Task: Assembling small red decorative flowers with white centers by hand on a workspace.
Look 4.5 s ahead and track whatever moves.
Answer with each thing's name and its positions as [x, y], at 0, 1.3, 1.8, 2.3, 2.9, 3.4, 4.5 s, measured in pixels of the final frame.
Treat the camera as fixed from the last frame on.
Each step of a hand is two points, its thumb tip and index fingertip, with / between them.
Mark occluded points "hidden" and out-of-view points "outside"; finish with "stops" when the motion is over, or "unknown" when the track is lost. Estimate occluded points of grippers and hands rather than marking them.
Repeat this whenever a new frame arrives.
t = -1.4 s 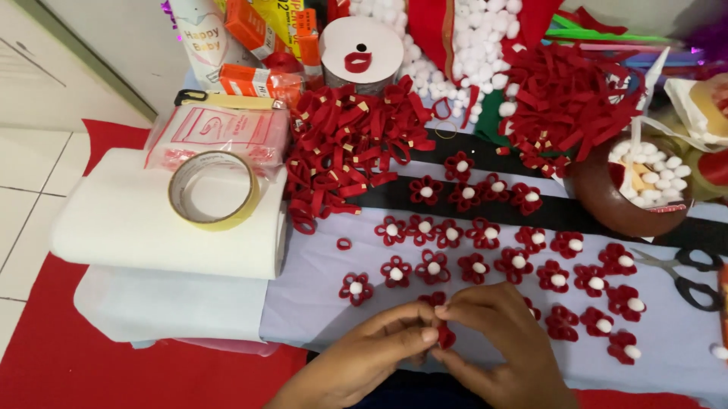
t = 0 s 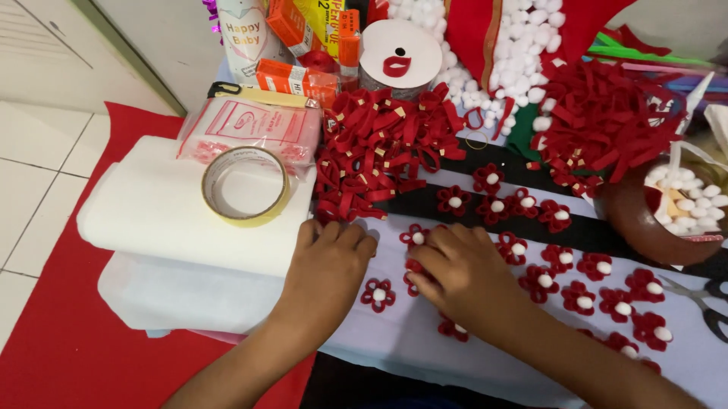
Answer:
small red ribbon loop: [414, 267] hidden hidden [381, 245] stops
left hand: [355, 252]/[367, 243] [364, 249]/[361, 258] [365, 246]/[362, 254] [370, 258]/[373, 237] [354, 275]/[347, 268] [325, 260]/[319, 267] [447, 310]/[446, 288]
right hand: [413, 269]/[415, 259] [393, 245]/[393, 258] [393, 239]/[392, 251] [411, 237]/[405, 244] [628, 158]/[613, 153] [537, 170]/[536, 157] [447, 302]/[447, 309]

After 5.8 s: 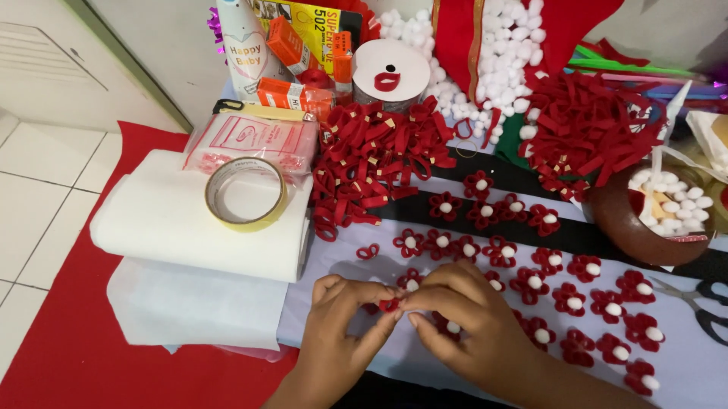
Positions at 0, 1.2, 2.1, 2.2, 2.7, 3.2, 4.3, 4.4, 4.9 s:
small red ribbon loop: [390, 304] [398, 300] [387, 272] [386, 269] [382, 256] stops
left hand: [400, 309]/[391, 299] [397, 304]/[393, 291] [345, 273]/[358, 253] [345, 273]/[358, 254] [347, 272]/[362, 253] [341, 267]/[346, 249] [325, 260]/[322, 250] [324, 260]/[322, 251] [318, 261]/[319, 253]
right hand: [410, 314]/[402, 304] [400, 304]/[401, 293] [395, 247]/[395, 263] [397, 245]/[396, 263] [397, 245]/[395, 255] [426, 238]/[428, 237] [558, 186]/[558, 185] [566, 182]/[563, 182] [576, 178]/[567, 179]

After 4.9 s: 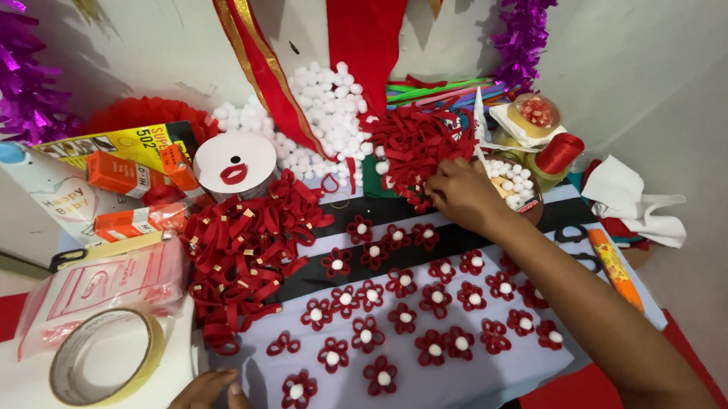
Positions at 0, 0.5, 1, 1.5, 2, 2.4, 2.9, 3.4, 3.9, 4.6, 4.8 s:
small red ribbon loop: hidden hidden hidden [429, 180] [430, 266] outside outside outside outside outside outside
left hand: [231, 378]/[232, 367] [231, 376]/[228, 366] [234, 375]/[232, 363] [233, 376]/[232, 366] [225, 381]/[223, 370] outside outside outside outside outside outside
right hand: [433, 193]/[429, 195] [420, 188]/[423, 183] [410, 184]/[410, 179] [428, 176]/[426, 180] [452, 250]/[443, 270] outside outside outside outside outside/[400, 406] outside/[400, 405]

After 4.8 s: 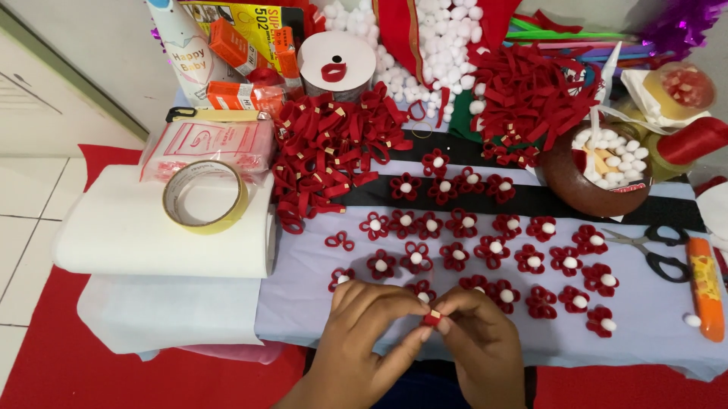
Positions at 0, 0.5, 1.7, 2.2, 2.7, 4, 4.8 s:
small red ribbon loop: [432, 319] [428, 317] [314, 260] [315, 264] [317, 265] [333, 246] [333, 248]
left hand: [429, 326]/[426, 310] [423, 333]/[418, 314] [319, 260]/[312, 256] [305, 271]/[304, 266] [313, 266]/[313, 264] [331, 246]/[326, 245] [300, 253]/[299, 241]
right hand: [440, 320]/[440, 314] [438, 323]/[437, 315] [441, 317]/[436, 308] [438, 317]/[432, 309] [435, 317]/[430, 310] [427, 317]/[420, 309] [537, 232]/[534, 224]

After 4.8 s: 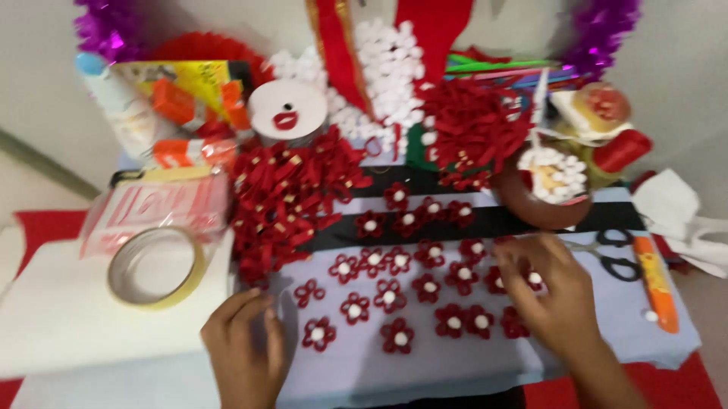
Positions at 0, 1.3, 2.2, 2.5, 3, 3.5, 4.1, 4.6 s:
small red ribbon loop: hidden hidden [497, 289] [449, 378] [457, 400] [454, 397] [457, 401] [451, 386]
left hand: [268, 314]/[266, 301] [273, 302]/[266, 292] [265, 307]/[266, 298] [416, 390]/[416, 361] [448, 406]/[443, 393] [445, 399]/[439, 397] [448, 404]/[442, 394] [445, 391]/[440, 384]
right hand: [500, 261]/[496, 253] [444, 186]/[444, 185] [501, 293]/[505, 288] [459, 385]/[459, 378] [460, 402]/[459, 399] [453, 404]/[453, 402] [464, 405]/[459, 405] [454, 397]/[464, 383]

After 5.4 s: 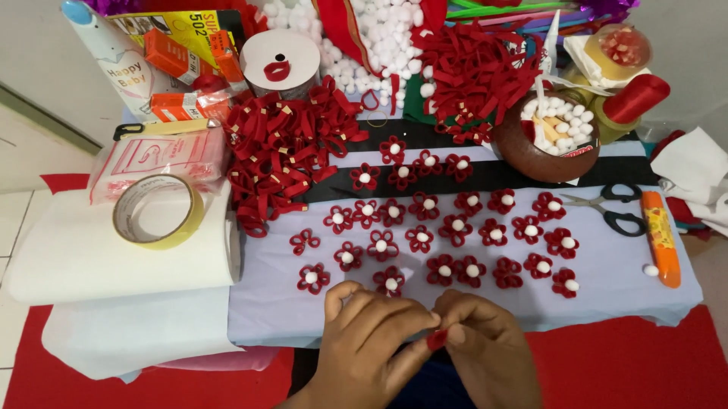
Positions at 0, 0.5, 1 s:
left hand: [436, 329]/[432, 318] [439, 340]/[433, 336] [430, 341]/[428, 338]
right hand: [453, 326]/[447, 330] [454, 339]/[449, 340] [457, 332]/[462, 345]

